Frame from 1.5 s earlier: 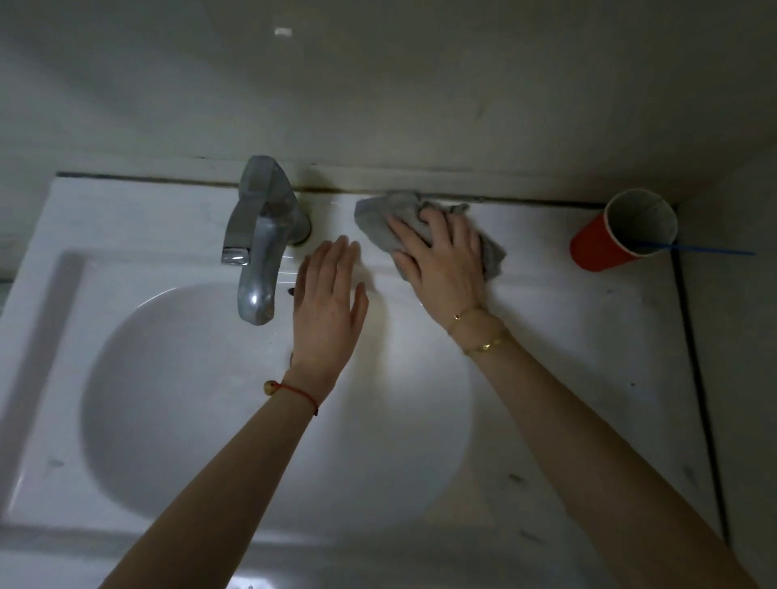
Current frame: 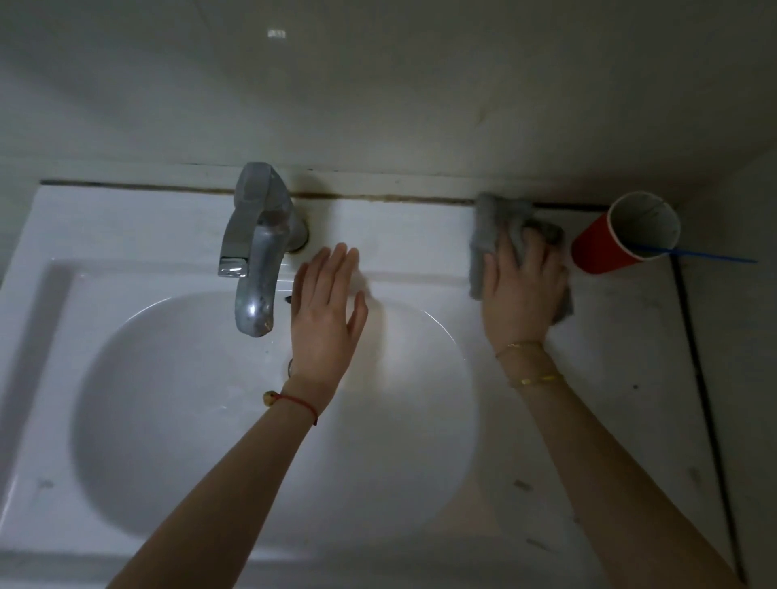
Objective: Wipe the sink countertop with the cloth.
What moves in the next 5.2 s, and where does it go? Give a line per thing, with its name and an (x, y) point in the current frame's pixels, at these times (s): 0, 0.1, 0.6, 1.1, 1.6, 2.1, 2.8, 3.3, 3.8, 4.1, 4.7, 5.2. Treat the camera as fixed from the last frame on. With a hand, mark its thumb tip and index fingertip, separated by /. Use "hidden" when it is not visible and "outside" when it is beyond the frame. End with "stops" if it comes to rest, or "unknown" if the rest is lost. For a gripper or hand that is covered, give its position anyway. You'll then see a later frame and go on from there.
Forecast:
gray cleaning cloth: (515, 249) (460, 249) (415, 244) (416, 247) (425, 244) (447, 250) (577, 358) (588, 352) (588, 342) (579, 377) (667, 344) (661, 351)
left hand: (354, 289)/(345, 251) (354, 289)/(346, 250) (354, 291)/(344, 251) (352, 293)/(345, 250) (352, 293)/(345, 250) (353, 292)/(345, 250) (488, 353)/(502, 313) (492, 361)/(500, 321) stops
right hand: (494, 250)/(509, 227) (437, 261)/(445, 225) (392, 265)/(397, 225) (409, 269)/(408, 231) (412, 263)/(417, 226) (434, 271)/(440, 231) (561, 370)/(580, 344) (566, 355)/(586, 329) (564, 341)/(596, 318) (560, 380)/(585, 348) (642, 343)/(673, 313) (625, 355)/(669, 319)

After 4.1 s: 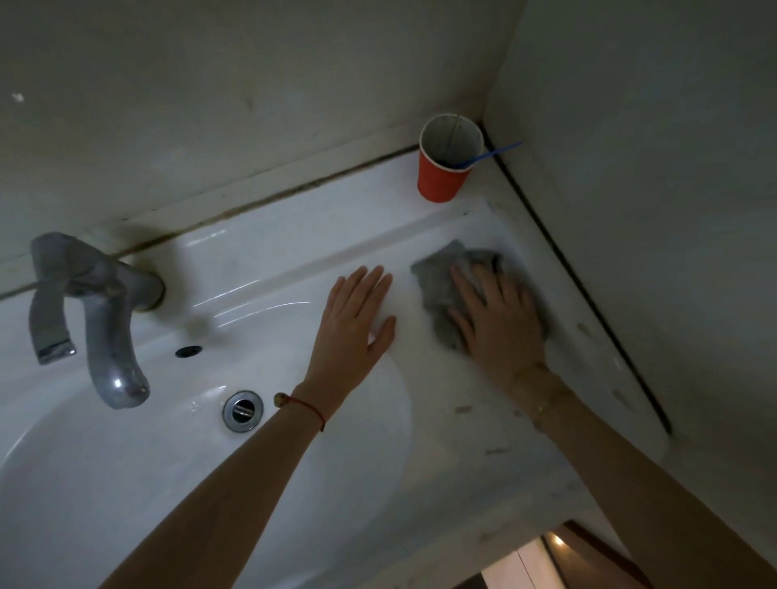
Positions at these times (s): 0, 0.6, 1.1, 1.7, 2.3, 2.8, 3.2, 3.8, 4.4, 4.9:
gray cleaning cloth: (469, 290) (517, 229) (521, 237) (548, 281) (575, 338) (571, 338) (588, 351) (479, 452) (537, 405) (551, 438)
left hand: (389, 313)/(383, 274) (395, 312)/(387, 274) (395, 312)/(386, 274) (397, 317)/(387, 277) (396, 317)/(386, 278) (397, 317)/(388, 278) (398, 318)/(389, 280) (418, 365)/(429, 328) stops
right hand: (453, 301)/(464, 264) (498, 238)/(511, 202) (499, 254)/(514, 208) (524, 299)/(542, 250) (564, 370)/(578, 314) (555, 386)/(572, 312) (575, 370)/(588, 326) (466, 463)/(475, 418) (526, 419)/(543, 380) (546, 453)/(554, 424)

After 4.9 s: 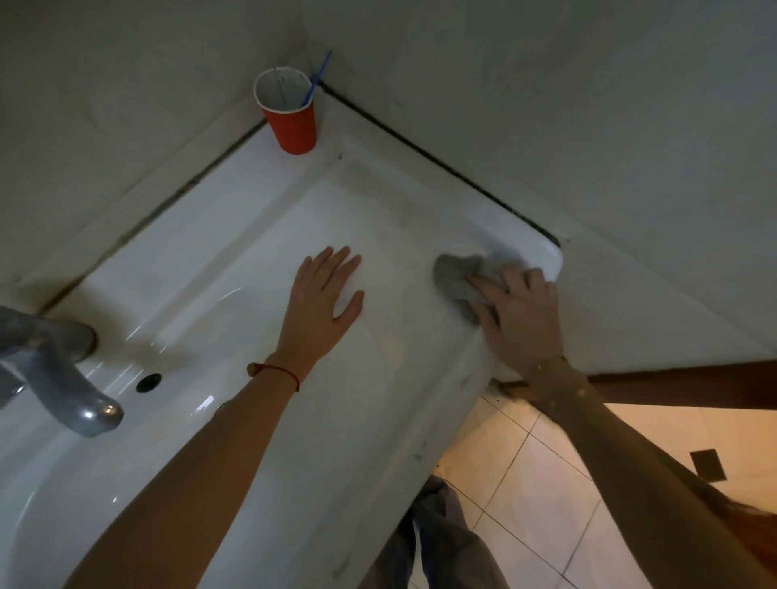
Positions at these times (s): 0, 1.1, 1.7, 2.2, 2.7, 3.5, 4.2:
gray cleaning cloth: (480, 287) (459, 331) (468, 326) (481, 310) (496, 285) (472, 330) (488, 290)
right hand: (479, 297)/(480, 278) (439, 351)/(442, 335) (460, 346)/(455, 328) (463, 316)/(464, 317) (484, 284)/(490, 289) (461, 340)/(458, 331) (477, 305)/(476, 301)

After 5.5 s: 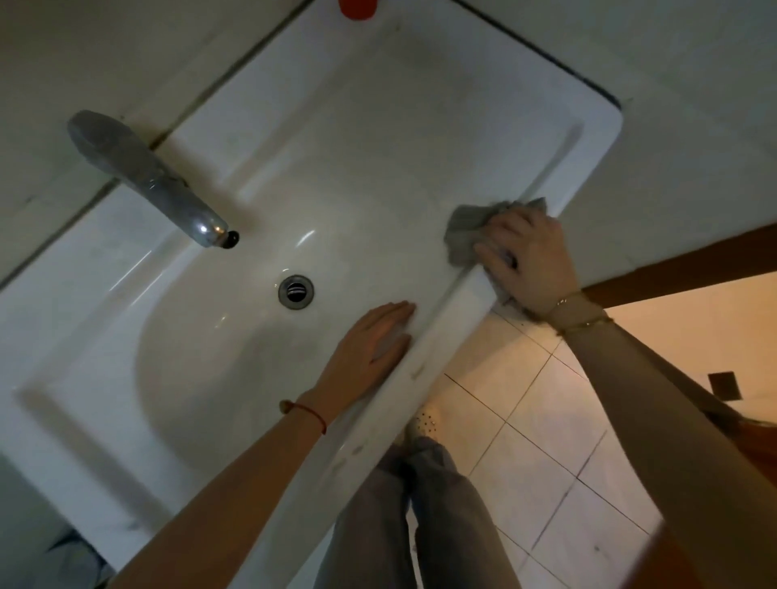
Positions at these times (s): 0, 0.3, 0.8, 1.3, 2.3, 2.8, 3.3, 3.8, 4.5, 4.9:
gray cleaning cloth: (489, 236) (439, 311) (443, 301) (456, 288) (466, 277) (421, 332) (384, 376) (403, 355) (382, 394) (484, 253)
left hand: (405, 335)/(408, 302) (406, 338)/(404, 312) (387, 365)/(390, 336) (354, 390)/(360, 369) (356, 392)/(361, 366) (307, 441)/(314, 416) (296, 453)/(310, 429) (301, 449)/(311, 424) (353, 401)/(352, 394) (374, 378)/(373, 356)
right hand: (475, 238)/(479, 243) (431, 330)/(425, 318) (434, 311)/(429, 300) (439, 290)/(438, 286) (451, 279)/(453, 273) (402, 337)/(408, 330) (368, 386)/(377, 375) (384, 361)/(393, 354) (365, 409)/(365, 381) (468, 264)/(469, 258)

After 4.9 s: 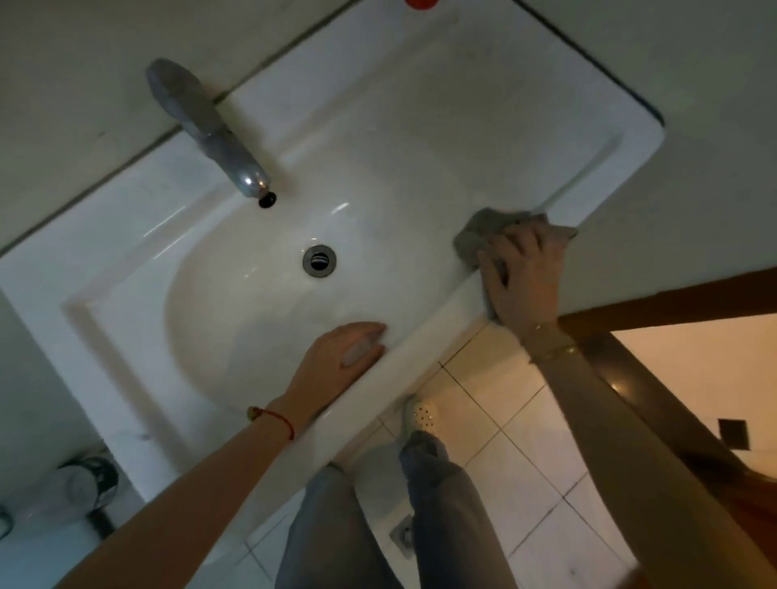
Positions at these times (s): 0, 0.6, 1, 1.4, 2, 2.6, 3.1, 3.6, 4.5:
gray cleaning cloth: (504, 244) (470, 267) (462, 286) (348, 389) (197, 483) (170, 452) (170, 438) (131, 402) (94, 332)
left hand: (380, 345)/(383, 327) (381, 342)/(380, 327) (364, 355)/(366, 338) (206, 422)/(216, 392) (114, 376)/(137, 352) (115, 376)/(139, 351) (58, 323)/(79, 298) (56, 279)/(80, 258) (60, 282)/(82, 257)
right hand: (487, 253)/(489, 248) (449, 277)/(449, 276) (439, 282)/(443, 277) (322, 395)/(331, 390) (160, 500)/(194, 457) (138, 471)/(178, 429) (135, 451)/(179, 413) (99, 403)/(145, 391) (65, 341)/(101, 337)

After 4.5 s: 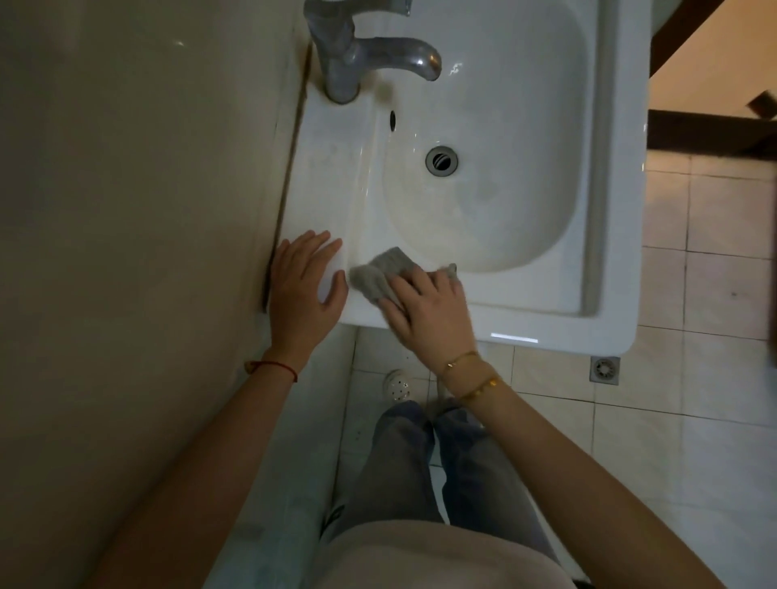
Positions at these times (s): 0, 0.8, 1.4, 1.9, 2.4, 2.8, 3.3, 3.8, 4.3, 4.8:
gray cleaning cloth: (396, 281) (541, 295) (541, 302) (591, 227) (603, 199) (599, 207) (587, 212) (487, 172) (318, 167) (321, 144)
left hand: (336, 269)/(334, 240) (334, 270)/(335, 241) (406, 296)/(403, 270) (500, 291)/(477, 284) (496, 296)/(471, 281) (496, 294)/(463, 279) (494, 290)/(456, 275) (458, 277)/(415, 280) (393, 286)/(351, 311) (393, 286)/(351, 310)
right hand: (388, 297)/(397, 287) (534, 304)/(541, 306) (531, 318)/(535, 300) (594, 240)/(586, 230) (599, 210)/(590, 202) (608, 218)/(580, 211) (607, 223)/(581, 217) (492, 175)/(463, 174) (327, 176)/(305, 163) (333, 160)/(314, 146)

